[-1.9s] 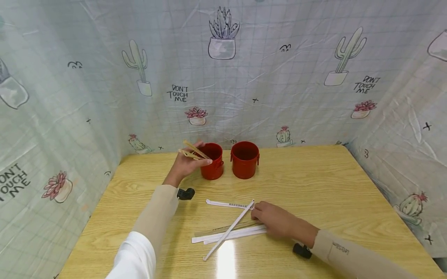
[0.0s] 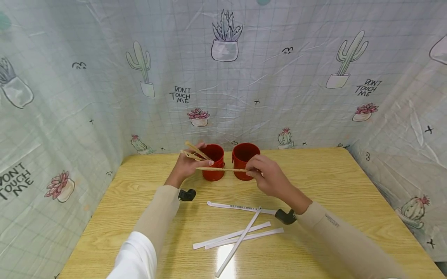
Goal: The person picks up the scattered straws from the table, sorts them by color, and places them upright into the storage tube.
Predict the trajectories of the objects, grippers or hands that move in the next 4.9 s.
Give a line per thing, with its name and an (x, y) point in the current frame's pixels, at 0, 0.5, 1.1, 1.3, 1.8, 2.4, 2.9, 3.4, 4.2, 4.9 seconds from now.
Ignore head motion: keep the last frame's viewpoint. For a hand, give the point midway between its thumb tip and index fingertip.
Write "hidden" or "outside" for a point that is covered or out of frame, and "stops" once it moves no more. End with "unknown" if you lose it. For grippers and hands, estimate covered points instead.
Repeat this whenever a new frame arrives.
tan paper-wrapped straw: (225, 170) (216, 148) (206, 129) (203, 131) (200, 132) (200, 155) stops
left hand: (207, 153) (208, 152) (208, 150) (207, 150) (209, 150) (205, 152) (203, 164) (209, 177) (238, 153) (242, 146)
right hand: (245, 173) (230, 161) (214, 150) (211, 151) (209, 152) (216, 154) (232, 174) (247, 182) (258, 207) (257, 226)

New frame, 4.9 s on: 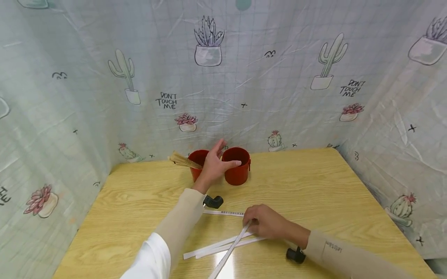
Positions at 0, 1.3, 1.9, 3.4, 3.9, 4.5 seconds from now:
white paper-wrapped straw: (233, 248) (237, 240) (242, 203) (235, 138) (225, 160) (225, 160)
right hand: (245, 230) (251, 228) (254, 202) (237, 156) (241, 165) (245, 195)

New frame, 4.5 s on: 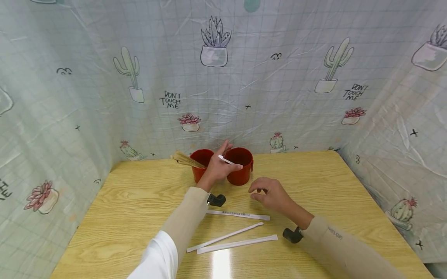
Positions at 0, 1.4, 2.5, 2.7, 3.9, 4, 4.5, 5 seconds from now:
white paper-wrapped straw with printed text: (236, 215) (233, 222) (248, 177) (248, 169) (236, 144) (235, 144) (225, 154) (231, 160)
right hand: (248, 196) (253, 218) (261, 187) (258, 182) (237, 156) (236, 155) (233, 156) (239, 165)

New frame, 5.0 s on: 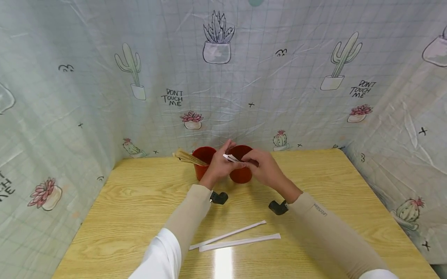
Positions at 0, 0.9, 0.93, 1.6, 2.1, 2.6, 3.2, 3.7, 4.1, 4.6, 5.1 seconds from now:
white paper-wrapped straw: (228, 234) (228, 234) (228, 234) (229, 236) (232, 240) (236, 217) (236, 203) (244, 167) (248, 150) (238, 157) (236, 160)
right hand: (242, 164) (251, 218) (251, 219) (250, 230) (253, 230) (263, 210) (257, 191) (252, 173) (246, 159) (241, 162) (246, 174)

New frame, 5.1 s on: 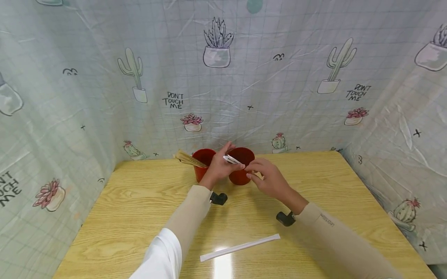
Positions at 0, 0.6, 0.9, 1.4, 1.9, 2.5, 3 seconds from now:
white paper-wrapped straw: (240, 247) (240, 247) (241, 248) (239, 252) (239, 233) (238, 204) (241, 174)
right hand: (245, 174) (251, 234) (254, 247) (256, 246) (259, 229) (253, 203) (250, 181)

